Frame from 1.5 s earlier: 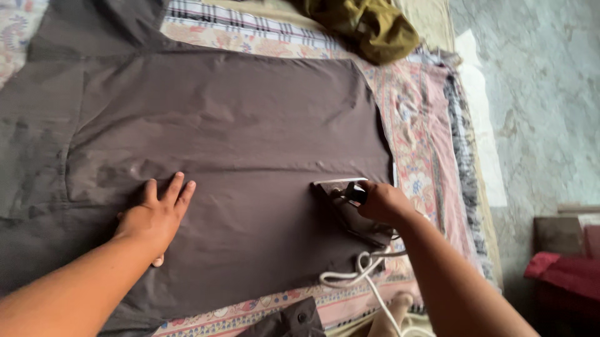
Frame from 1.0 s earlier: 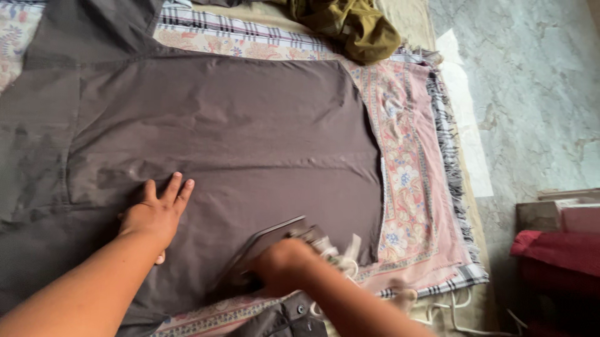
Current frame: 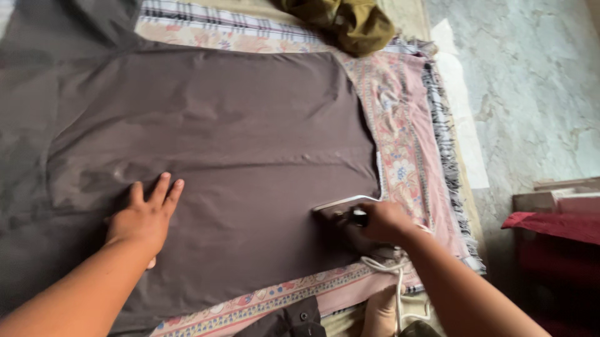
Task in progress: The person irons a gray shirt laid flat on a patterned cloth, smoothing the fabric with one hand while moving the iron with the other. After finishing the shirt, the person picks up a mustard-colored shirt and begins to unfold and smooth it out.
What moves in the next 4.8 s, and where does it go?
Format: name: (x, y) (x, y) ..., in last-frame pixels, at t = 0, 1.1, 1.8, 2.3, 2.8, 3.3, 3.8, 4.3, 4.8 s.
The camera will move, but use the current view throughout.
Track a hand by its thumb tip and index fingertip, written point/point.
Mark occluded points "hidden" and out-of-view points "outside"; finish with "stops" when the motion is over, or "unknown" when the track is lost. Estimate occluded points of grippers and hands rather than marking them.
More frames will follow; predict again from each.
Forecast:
metal clothes iron: (354, 223) (373, 189) (371, 181) (363, 193) (357, 190) (356, 188) (358, 185) (364, 165) (361, 180)
white iron power cord: (394, 271) (389, 259) (379, 252) (389, 262) (393, 253) (385, 249) (374, 241) (372, 226) (389, 213)
left hand: (141, 262)/(177, 178) (172, 218)/(178, 173) (210, 218)/(206, 157) (212, 223)/(208, 159) (215, 225)/(209, 160) (213, 223)/(210, 156) (209, 219)/(209, 152) (240, 198)/(211, 138) (241, 210)/(210, 143)
right hand: (354, 227)/(358, 211) (381, 168)/(386, 176) (384, 162)/(390, 164) (372, 179)/(379, 188) (366, 170)/(373, 171) (360, 169)/(371, 169) (358, 163)/(375, 165) (368, 146)/(380, 145) (370, 166)/(376, 166)

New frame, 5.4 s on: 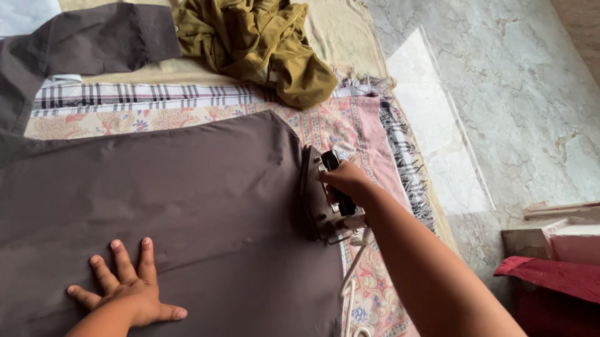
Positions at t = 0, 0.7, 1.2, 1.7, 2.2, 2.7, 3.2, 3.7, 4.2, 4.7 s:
metal clothes iron: (325, 196) (361, 194) (383, 126) (388, 134) (379, 149) stops
gray shirt: (150, 229) (150, 229) (150, 229) (150, 229) (150, 229) (150, 229) (176, 229) (150, 241) (127, 239) outside
white iron power cord: (352, 281) (381, 259) (355, 219) (355, 236) (338, 247) stops
left hand: (186, 314)/(144, 244) (187, 308)/(144, 243) (163, 314)/(147, 249) (183, 313)/(141, 242) (148, 309)/(142, 245) outside outside outside outside outside
right hand: (319, 178)/(330, 187) (363, 180)/(370, 189) (385, 141)/(396, 141) (387, 151)/(398, 150) (355, 176)/(367, 175) (40, 237)/(41, 224) outside outside outside unknown

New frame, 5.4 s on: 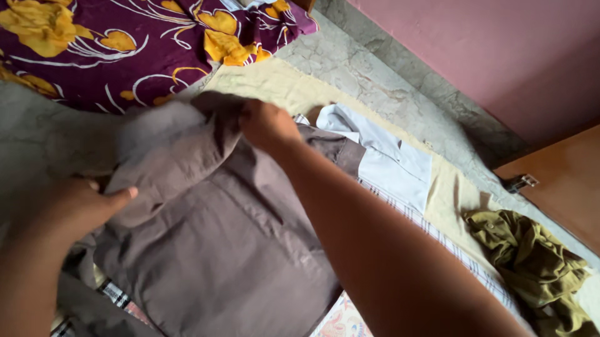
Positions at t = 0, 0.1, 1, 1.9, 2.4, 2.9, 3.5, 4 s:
gray shirt: (225, 234) (223, 238) (276, 204) stops
mustard-colored garment: (530, 267) (530, 267) (530, 267) (536, 278) (576, 325) outside outside outside
left hand: (133, 194)/(95, 197) (143, 202)/(114, 195) (369, 324)/(372, 294) outside/(396, 291) outside/(429, 323) outside outside outside
right hand: (240, 116)/(242, 107) (247, 135)/(247, 116) (415, 272)/(412, 267) (533, 294)/(527, 289) outside outside unknown

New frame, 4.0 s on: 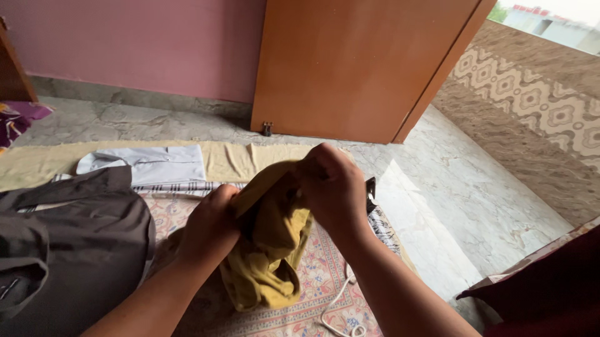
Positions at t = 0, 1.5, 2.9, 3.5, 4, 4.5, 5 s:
mustard-colored garment: (267, 234) (231, 259) (259, 235) (236, 242) (257, 244) (273, 233) (275, 241)
left hand: (243, 204)/(240, 195) (221, 173)/(214, 183) (183, 193)/(170, 178) (226, 173)/(245, 166) (232, 191)/(235, 186) (277, 226)/(276, 208) (277, 216)/(261, 200)
right hand: (298, 170)/(311, 172) (289, 195)/(299, 172) (308, 189)/(307, 176) (270, 211)/(278, 174) (291, 182)/(292, 177) (299, 162)/(295, 159) (305, 201)/(303, 180)

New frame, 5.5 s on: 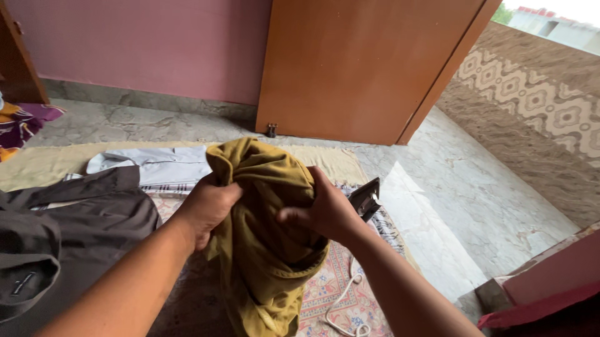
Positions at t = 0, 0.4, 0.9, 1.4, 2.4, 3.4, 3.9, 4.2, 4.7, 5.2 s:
mustard-colored garment: (267, 229) (266, 247) (265, 243) (266, 250) (269, 258) (277, 224) stops
white iron power cord: (342, 295) (342, 295) (342, 295) (342, 295) (342, 295) (364, 268) (371, 280) (371, 281) (354, 291) (354, 291)
left hand: (244, 190)/(256, 187) (238, 215)/(230, 205) (273, 210)/(265, 207) (262, 209)/(272, 207) (256, 221)/(246, 217) (266, 211)/(262, 207) (269, 221)/(264, 213) (272, 242)/(272, 229) (273, 231)/(272, 226) (266, 216)/(252, 206)
right hand: (280, 217)/(300, 174) (311, 200)/(317, 183) (303, 197)/(301, 186) (285, 223)/(296, 187) (303, 212)/(298, 188) (350, 223)/(352, 227) (373, 231)/(385, 232) (371, 233)/(386, 236) (340, 231)/(341, 224) (303, 204)/(296, 188)

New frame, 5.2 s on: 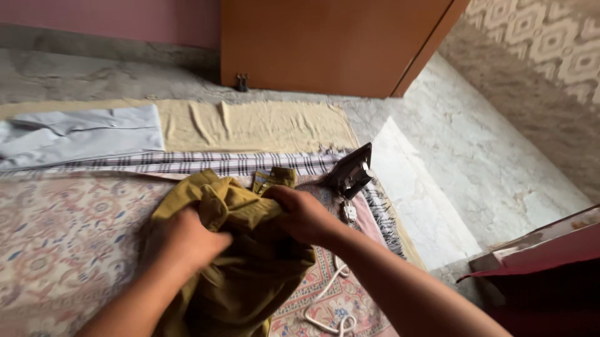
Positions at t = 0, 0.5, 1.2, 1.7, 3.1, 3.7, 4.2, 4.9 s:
mustard-colored garment: (239, 248) (220, 281) (225, 308) (203, 310) (204, 297) (210, 308) (205, 303) (206, 301)
left hand: (225, 236)/(208, 222) (201, 245)/(214, 236) (230, 273)/(220, 243) (193, 260)/(204, 244) (193, 246)/(202, 241) (151, 260)/(130, 210) (162, 235)/(171, 215) (176, 244)/(190, 210)
right hand: (270, 223)/(261, 201) (275, 218)/(262, 200) (289, 237)/(275, 210) (243, 249)/(246, 214) (261, 239)/(259, 203) (237, 219)/(229, 211) (245, 258)/(250, 216) (234, 263)/(245, 224)

